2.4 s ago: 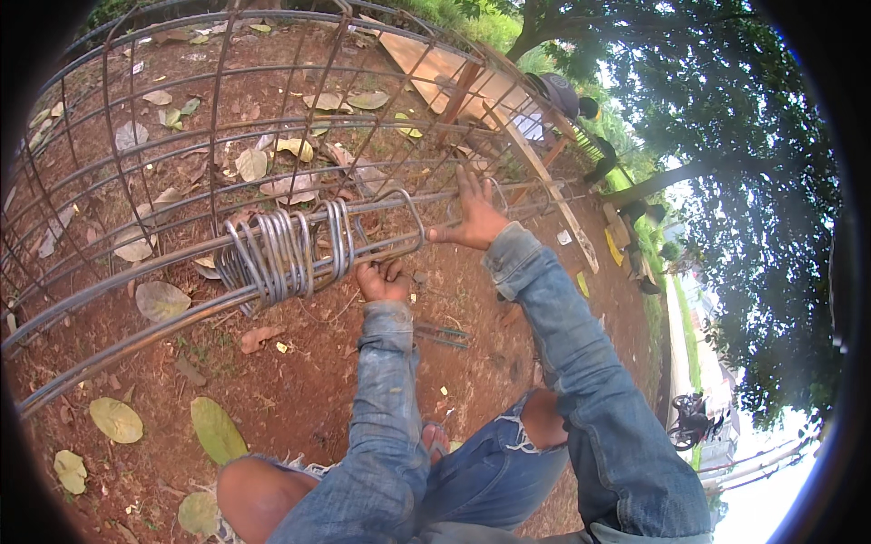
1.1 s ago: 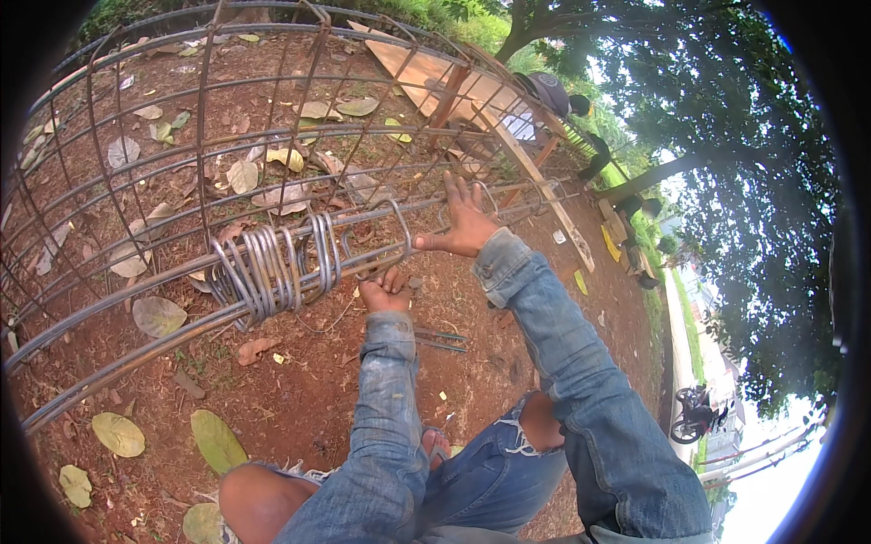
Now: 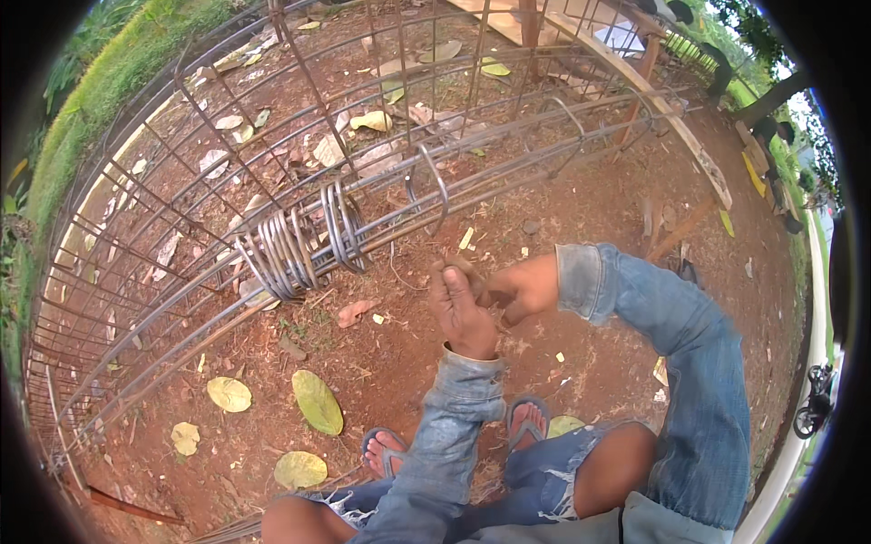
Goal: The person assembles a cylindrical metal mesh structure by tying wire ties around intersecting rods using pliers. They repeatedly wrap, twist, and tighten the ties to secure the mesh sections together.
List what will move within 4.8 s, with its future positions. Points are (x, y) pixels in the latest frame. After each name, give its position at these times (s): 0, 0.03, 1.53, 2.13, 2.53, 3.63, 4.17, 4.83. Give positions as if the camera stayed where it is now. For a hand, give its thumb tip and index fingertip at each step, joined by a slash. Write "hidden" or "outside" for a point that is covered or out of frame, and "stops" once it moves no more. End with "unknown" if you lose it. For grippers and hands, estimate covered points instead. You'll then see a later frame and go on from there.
thin tie wire: (470, 279) (454, 285) (441, 276) (427, 251) (432, 255) (428, 241) stops
rectangular steel stirrup: (434, 178) (434, 178) (423, 180) (418, 168) (423, 163) (424, 170) stops
left hand: (449, 270)/(471, 276) (434, 275)/(457, 280) (406, 198)/(385, 180) (413, 188)/(397, 172) (414, 191)/(406, 170) (408, 193)/(418, 181) (427, 211)/(422, 189) (389, 205)/(407, 144)
right hand: (511, 323)/(489, 313) (495, 327)/(475, 319) (468, 251)/(459, 248) (419, 197)/(409, 197) (414, 193)/(406, 194) (418, 208)/(403, 200) (420, 208)/(405, 202) (413, 202)/(403, 196)

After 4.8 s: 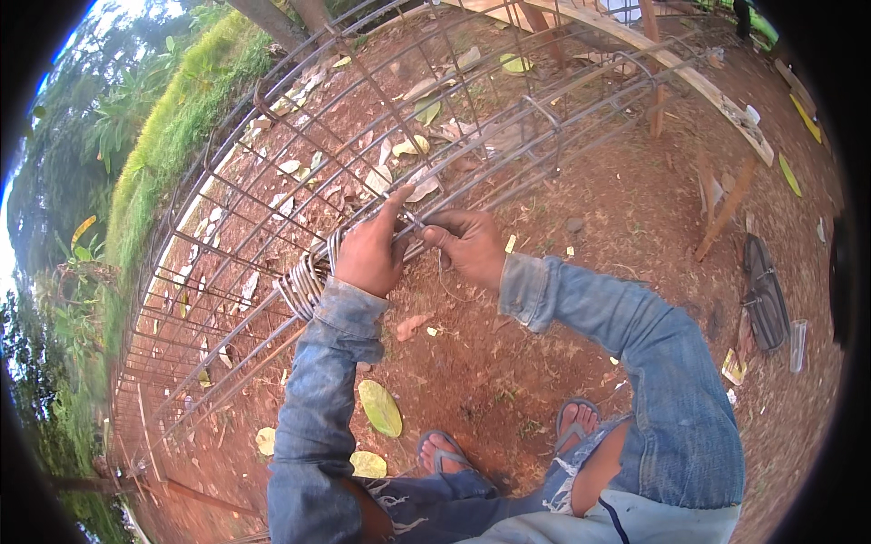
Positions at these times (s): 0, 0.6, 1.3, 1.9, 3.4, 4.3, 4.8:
thin tie wire: (441, 265) (443, 277) (445, 281) (441, 273) (448, 283) stops
left hand: (404, 239)/(405, 185) (377, 240)/(397, 197) (391, 228)/(401, 200) (395, 226)/(401, 196) (420, 232)/(416, 230) (420, 232)/(424, 230) (422, 232)/(428, 225)
right hand: (423, 233)/(418, 228) (419, 236)/(416, 231) (418, 241)/(415, 235) (418, 238)/(418, 228) (449, 234)/(433, 220) (454, 253)/(447, 242) (426, 272)/(427, 261)

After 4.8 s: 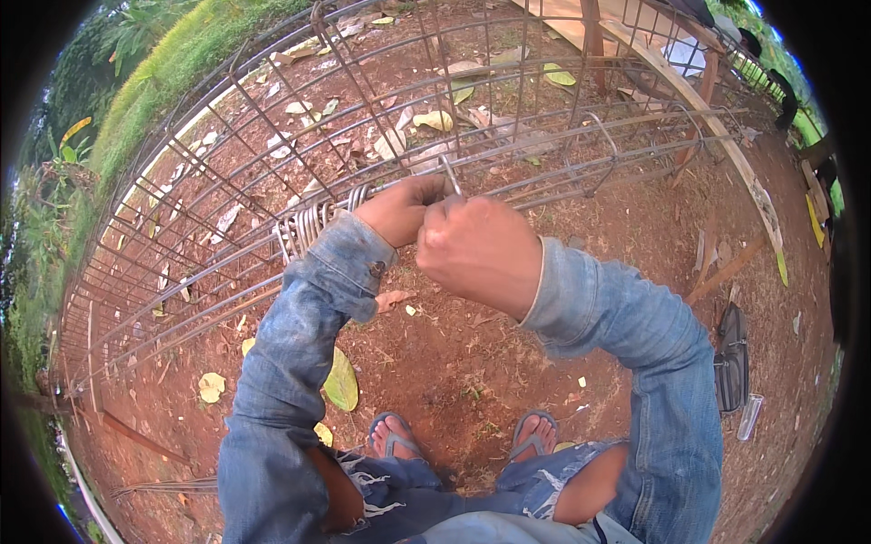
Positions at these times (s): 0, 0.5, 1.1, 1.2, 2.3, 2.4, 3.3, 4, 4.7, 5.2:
long-handled steel pliers: hidden hidden hidden hidden (575, 311) (580, 309) (688, 273) (701, 267) (704, 273) (698, 267)
thin tie wire: (445, 269) (448, 272) (446, 266) (443, 265) (456, 279) (456, 279) (456, 279) (519, 258) (602, 229) (602, 224)
left hand: (453, 207)/(458, 202) (463, 223)/(457, 204) (468, 215)/(453, 198) (458, 211)/(452, 200) (598, 314)/(593, 317) (580, 299)/(576, 305) (527, 223)/(564, 203) (509, 212)/(537, 189) (465, 248)/(486, 226) (481, 220)/(478, 211)
right hand: (452, 249)/(456, 238) (483, 202)/(492, 199) (483, 201)/(492, 198) (479, 215)/(486, 214) (584, 327)/(587, 309) (591, 323)/(591, 307) (600, 231)/(613, 226) (613, 345)/(617, 225) (679, 349)/(647, 257) (703, 281)/(652, 213)

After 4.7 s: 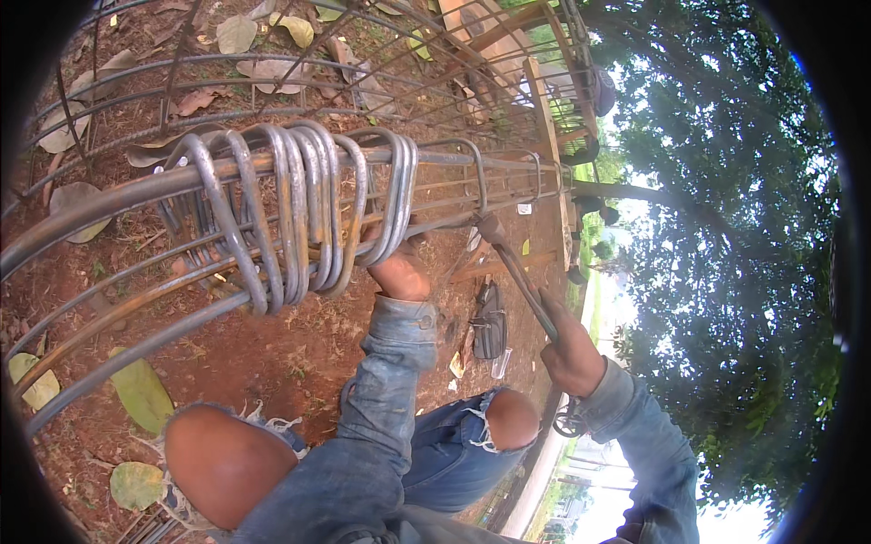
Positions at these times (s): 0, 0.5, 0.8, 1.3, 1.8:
long-handled steel pliers: (520, 275) (511, 269) (508, 258) (544, 277) (520, 272)
left hand: (355, 224)/(377, 201) (374, 193)/(370, 180) (377, 198)/(365, 186) stops
right hand: (559, 344)/(547, 285) (567, 303)/(548, 252) (565, 306)/(556, 279) (582, 334)/(571, 290) (552, 341)/(545, 289)

